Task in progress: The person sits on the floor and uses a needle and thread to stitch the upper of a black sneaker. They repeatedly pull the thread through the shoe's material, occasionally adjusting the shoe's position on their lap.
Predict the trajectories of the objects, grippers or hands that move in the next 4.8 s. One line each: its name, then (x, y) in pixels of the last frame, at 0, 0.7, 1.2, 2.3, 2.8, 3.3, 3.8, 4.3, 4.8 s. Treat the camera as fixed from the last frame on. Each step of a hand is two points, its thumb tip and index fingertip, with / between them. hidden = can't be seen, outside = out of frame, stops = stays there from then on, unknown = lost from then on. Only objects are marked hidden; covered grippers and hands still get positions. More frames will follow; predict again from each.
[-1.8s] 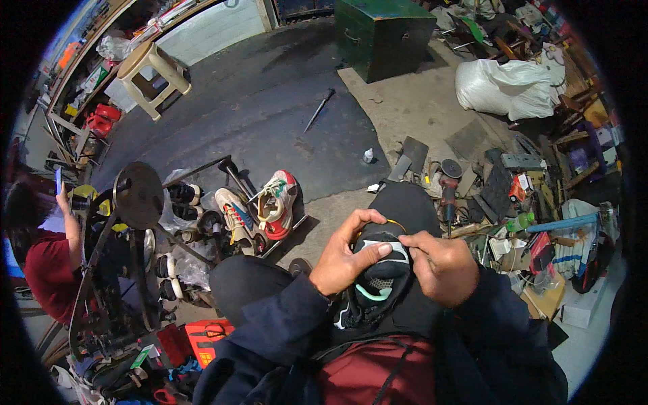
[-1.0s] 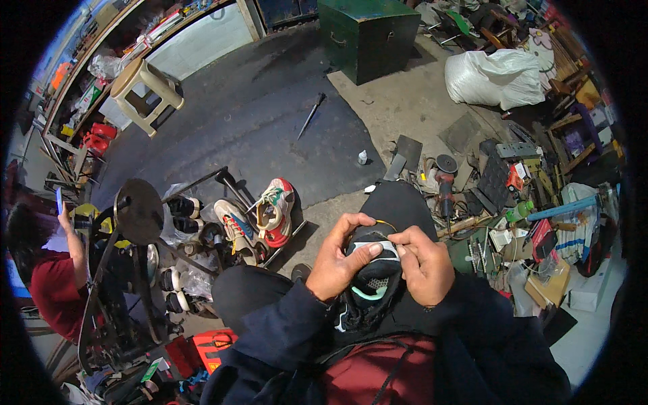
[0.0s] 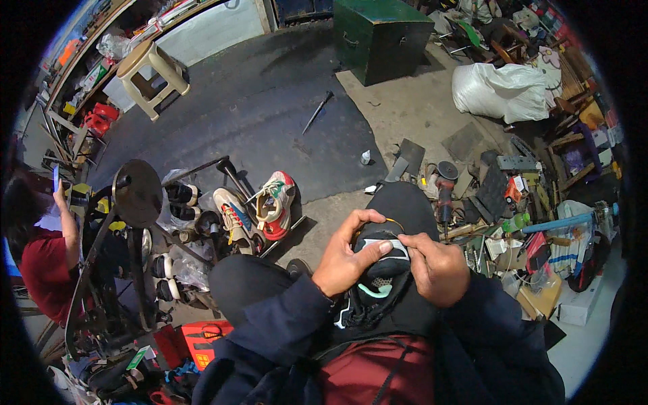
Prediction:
right hand: (414, 248)/(406, 236) (408, 249)/(403, 238) (405, 244)/(399, 237) (408, 249)/(401, 237) (422, 256)/(408, 240) (413, 260)/(404, 241) (414, 264)/(406, 242) (417, 268)/(410, 245) (413, 251)/(405, 242)

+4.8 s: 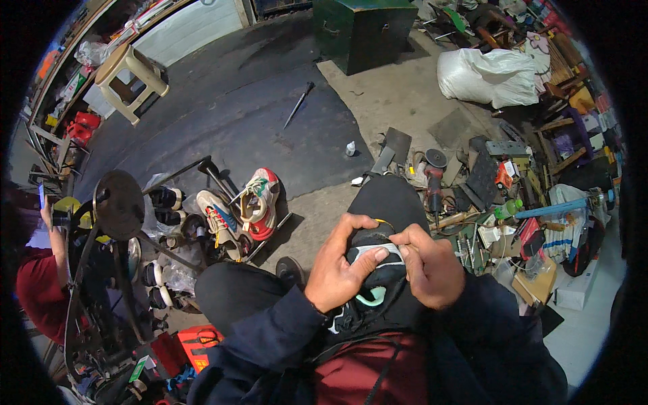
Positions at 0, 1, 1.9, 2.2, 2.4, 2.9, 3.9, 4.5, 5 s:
right hand: (404, 249)/(395, 240) (403, 252)/(395, 243) (404, 248)/(397, 240) (395, 243)/(389, 237) (396, 242)/(390, 237) (403, 251)/(396, 240) (393, 240)/(389, 234) (392, 242)/(390, 234) (404, 243)/(400, 240)

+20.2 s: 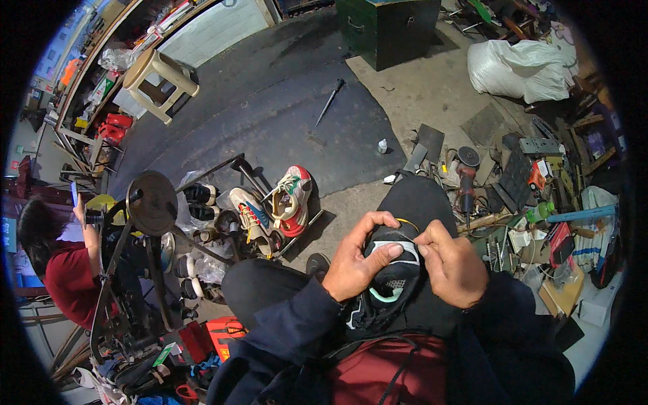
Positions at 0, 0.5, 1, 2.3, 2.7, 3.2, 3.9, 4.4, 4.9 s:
right hand: (425, 250)/(423, 243) (423, 250)/(421, 242) (416, 242)/(413, 236) (419, 250)/(415, 239) (419, 236)/(416, 235) (425, 249)/(417, 239) (420, 233)/(417, 234) (422, 248)/(417, 240) (424, 248)/(421, 242)

